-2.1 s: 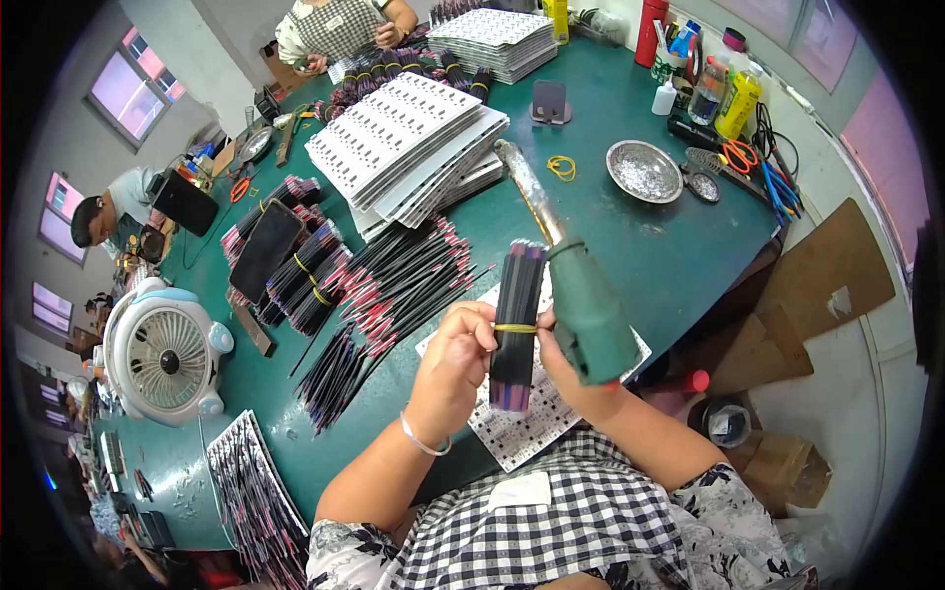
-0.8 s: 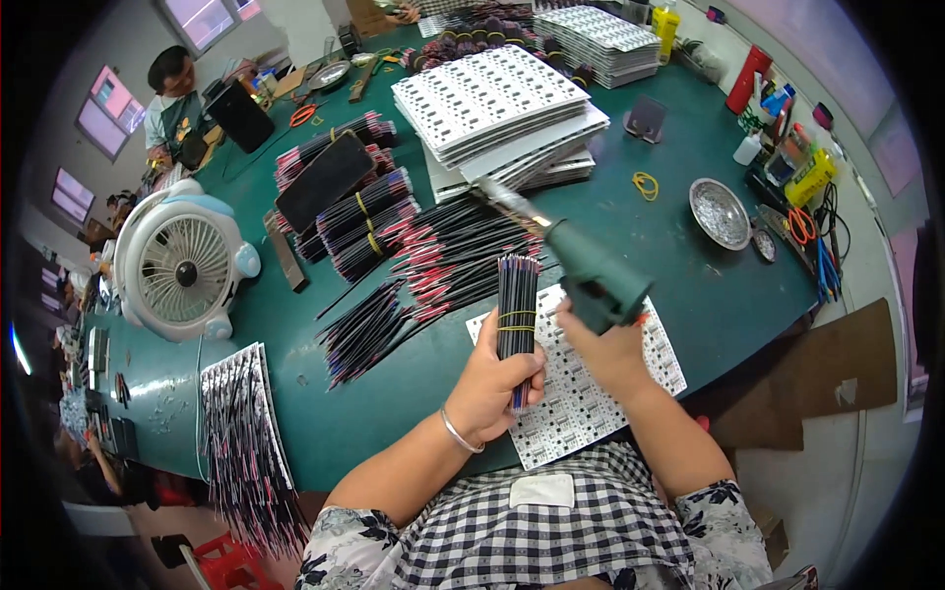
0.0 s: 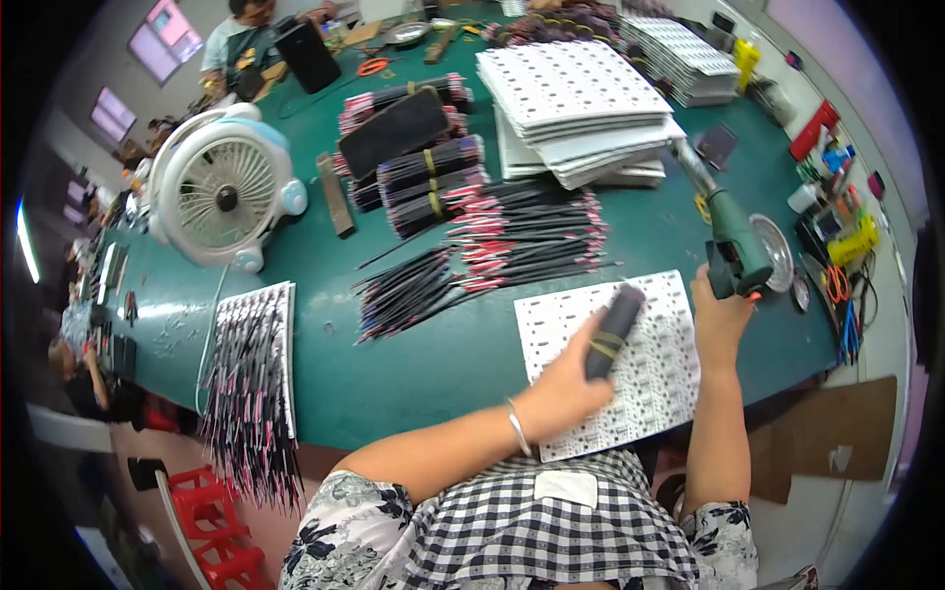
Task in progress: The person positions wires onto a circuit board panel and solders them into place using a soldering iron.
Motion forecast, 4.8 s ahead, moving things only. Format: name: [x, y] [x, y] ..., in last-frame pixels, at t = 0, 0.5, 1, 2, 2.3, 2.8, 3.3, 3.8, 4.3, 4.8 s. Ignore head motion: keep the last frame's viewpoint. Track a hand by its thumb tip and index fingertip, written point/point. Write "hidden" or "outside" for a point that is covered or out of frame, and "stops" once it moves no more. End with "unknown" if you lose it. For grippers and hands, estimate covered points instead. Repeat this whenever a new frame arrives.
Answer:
green soldering gun: [735, 239] [605, 311] [622, 280] [730, 235] [680, 263] [638, 284] [742, 190] [791, 236] [787, 292] [743, 321]
thick bundle of black wires with purple tips: [613, 335] [577, 335] [596, 326] [594, 311] [612, 318] [611, 336] [520, 302] [388, 256] [394, 253] [376, 260]
yellow rubber band: [607, 344] [577, 326] [598, 314] [610, 275] [628, 286] hidden hidden hidden hidden hidden
small bunch of black wires with purple tips: [413, 307] [413, 307] [413, 307] [413, 307] [413, 307] [413, 307] [413, 307] [413, 307] [413, 307] [426, 328]
left hand: [610, 389]/[601, 315] [599, 359]/[581, 292] [596, 372]/[575, 292] [594, 366]/[584, 284] [600, 368]/[600, 281] [595, 371]/[601, 286] [492, 355]/[504, 273] [372, 272]/[378, 226] [370, 254]/[382, 232] [440, 315]/[472, 282]
right hand: [690, 270]/[701, 266] [595, 344]/[616, 308] [606, 322]/[620, 285] [676, 276]/[686, 267] [644, 296]/[657, 279] [645, 310]/[661, 277] [722, 219]/[743, 216] [755, 267]/[762, 267] [741, 325]/[748, 319] [699, 365]/[707, 350]

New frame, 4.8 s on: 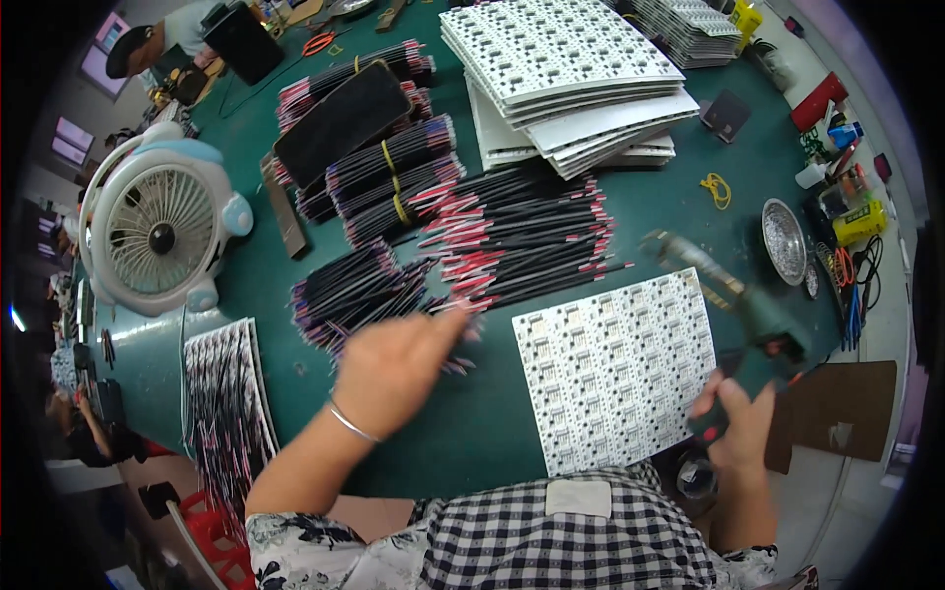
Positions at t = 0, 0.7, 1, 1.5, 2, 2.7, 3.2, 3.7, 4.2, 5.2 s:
green soldering gun: [768, 333] [712, 393] [672, 427] [656, 426] [649, 427] [660, 428] [661, 423] [663, 423] [653, 430] [683, 432]
small bunch of black wires with purple tips: [409, 354] [444, 355] [448, 355] [448, 356] [447, 355] [447, 353] [445, 343] [447, 350] [447, 352] [443, 372]
left hand: [423, 345]/[459, 306] [485, 354]/[491, 342] [492, 349]/[501, 334] [487, 350]/[502, 328] unknown
right hand: [721, 383]/[727, 361] [663, 444]/[658, 409] [632, 447]/[630, 431] [618, 454]/[611, 431] [615, 456]/[613, 428] [620, 456]/[616, 435] [617, 456]/[615, 435] [621, 456]/[619, 436] [618, 458]/[618, 434] [644, 465]/[639, 424]

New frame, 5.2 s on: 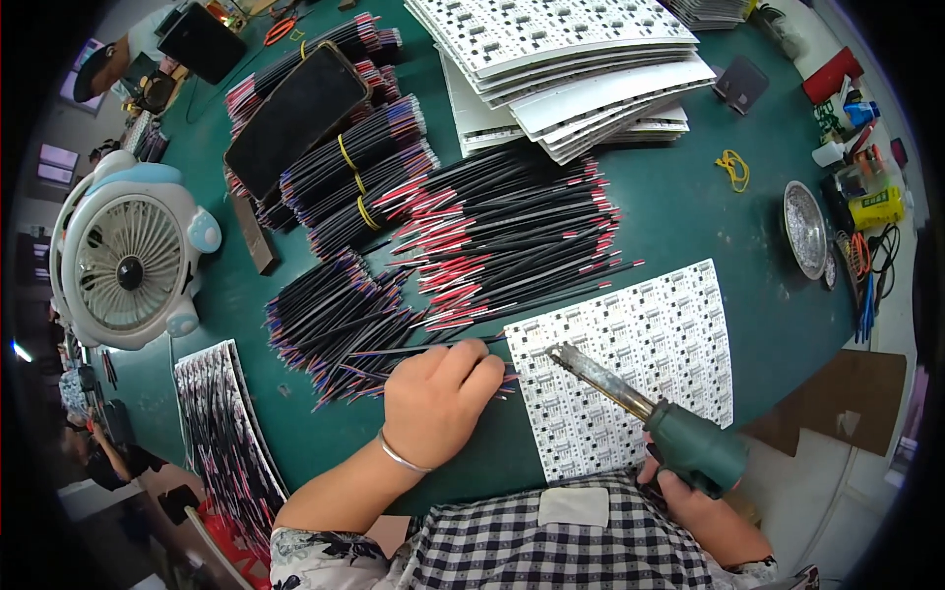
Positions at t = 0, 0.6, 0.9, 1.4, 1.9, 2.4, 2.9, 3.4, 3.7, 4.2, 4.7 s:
green soldering gun: [691, 444] [662, 446] [661, 448] [674, 452] [661, 454] [702, 453] [674, 476] [658, 469] [669, 477] [662, 471] [661, 475]
small bunch of black wires with purple tips: [436, 383] [444, 393] [444, 393] [444, 390] [447, 390] [443, 395] [449, 408] stops
left hand: [482, 380]/[496, 357] [492, 381]/[505, 361] [493, 378]/[507, 361] [489, 380]/[506, 364] [491, 385]/[506, 365] [488, 408]/[513, 382] [493, 404]/[504, 388] [496, 403]/[511, 385] unknown
right hand: [649, 478]/[646, 433] [626, 481]/[628, 452] [625, 480]/[625, 453] [631, 481]/[627, 461] [626, 485]/[628, 457] [658, 490]/[653, 442] [634, 493]/[630, 473] [620, 496]/[619, 468] [623, 493]/[622, 468] [621, 497]/[625, 461] [621, 497]/[628, 462]

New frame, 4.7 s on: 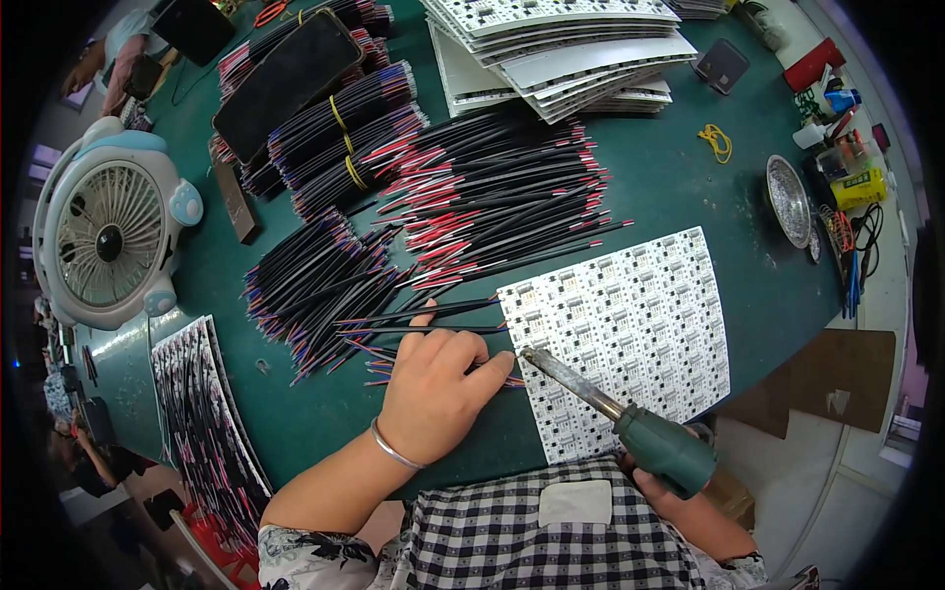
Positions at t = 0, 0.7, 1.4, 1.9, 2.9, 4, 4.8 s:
green soldering gun: [661, 447] [699, 451] [672, 461] [660, 465] [677, 467] stops
small bunch of black wires with purple tips: [439, 373] [438, 392] [443, 392] [446, 398] [446, 398] [447, 392] [450, 423]
left hand: [485, 372]/[505, 362] [484, 390]/[505, 372] [483, 397]/[498, 380] [485, 406]/[511, 380] [485, 398]/[506, 375] [490, 396]/[509, 375] [490, 417]/[505, 409]
right hand: [621, 473]/[626, 435] [660, 479]/[650, 429] [625, 485]/[632, 455] [616, 488]/[626, 448] [635, 477]/[631, 455] [629, 483]/[632, 452] [637, 494]/[643, 469]

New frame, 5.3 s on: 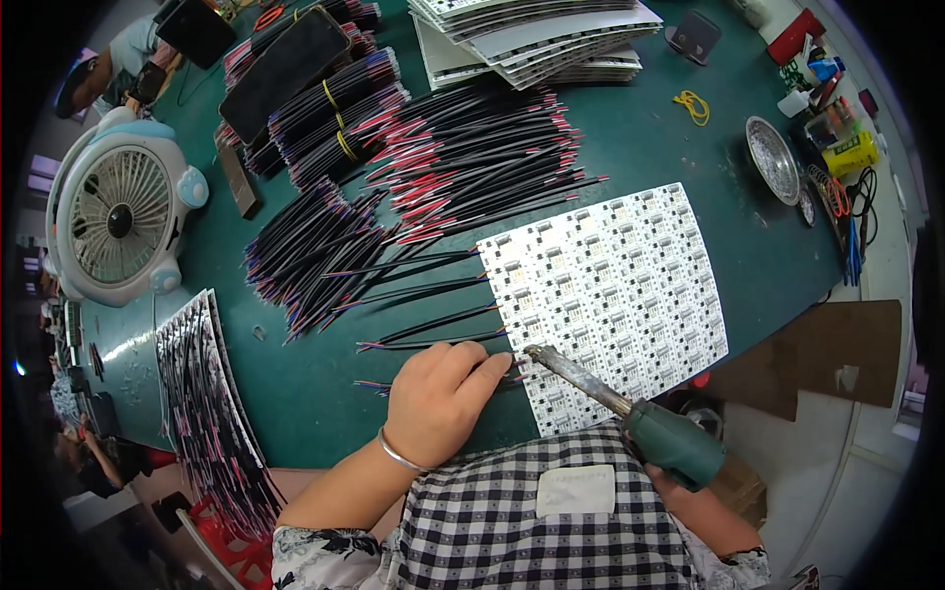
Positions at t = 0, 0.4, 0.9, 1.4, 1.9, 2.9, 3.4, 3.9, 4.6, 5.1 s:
green soldering gun: [670, 441] [662, 439] [676, 445] [663, 446] [688, 441] [664, 457] [672, 462] [667, 459] [687, 460] [678, 473]
small bunch of black wires with purple tips: [439, 383] [439, 386] [441, 382] [441, 380] [440, 380] [446, 400] [444, 400] [445, 397] [445, 397] [450, 417]
left hand: [477, 381]/[499, 362] [478, 383]/[501, 361] [477, 380]/[500, 360] [478, 376]/[502, 365] [481, 383]/[505, 367] [485, 399]/[508, 380] [485, 396]/[508, 381] [480, 393]/[507, 379] [489, 404]/[507, 386] [495, 427]/[513, 415]
right hand: [630, 465]/[634, 436] [628, 464]/[627, 432] [631, 466]/[636, 437] [628, 471]/[625, 444] [636, 471]/[642, 430] [629, 482]/[626, 455] [634, 477]/[631, 451] [636, 482]/[634, 453] [639, 483]/[645, 455] [638, 495]/[650, 461]

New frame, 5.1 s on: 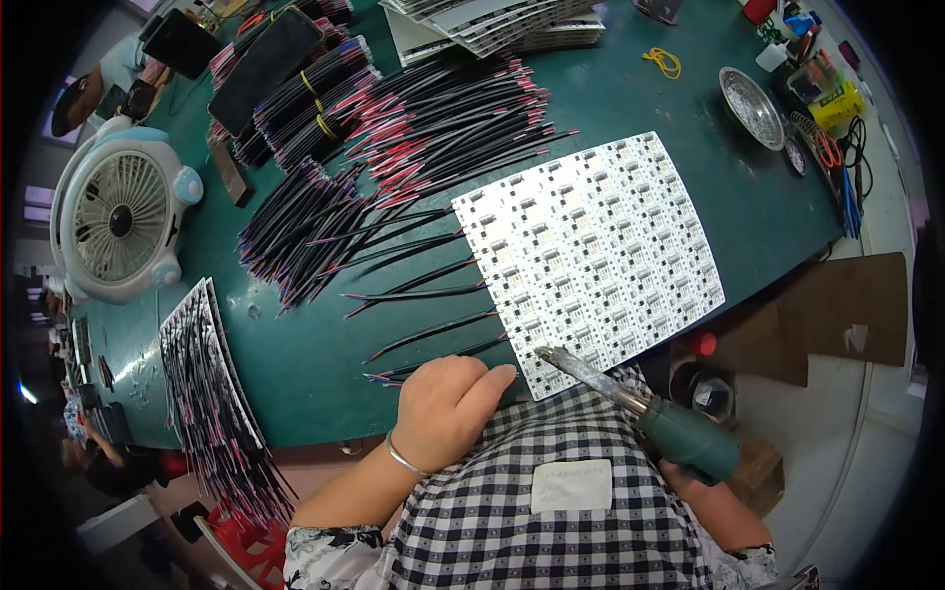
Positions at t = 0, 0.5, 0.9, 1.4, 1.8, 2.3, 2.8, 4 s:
green soldering gun: [685, 437] [672, 434] [669, 436] [676, 437] [670, 441] [699, 442] [684, 452] [676, 455]
small bunch of black wires with purple tips: [440, 381] [446, 380] [447, 380] [448, 377] [449, 379] [450, 381] [454, 399] [454, 400]
left hand: [486, 390]/[502, 375] [492, 384]/[508, 368] [491, 384]/[507, 368] [489, 382]/[507, 367] [489, 385]/[508, 370] [495, 401]/[515, 383] [500, 409]/[518, 392] [492, 402]/[515, 394]
right hand: [645, 461]/[655, 425] [640, 456]/[635, 433] [636, 460]/[635, 431] [643, 458]/[640, 437] [639, 465]/[637, 439] [652, 466]/[657, 441] [647, 472]/[645, 450] [645, 478]/[645, 454]

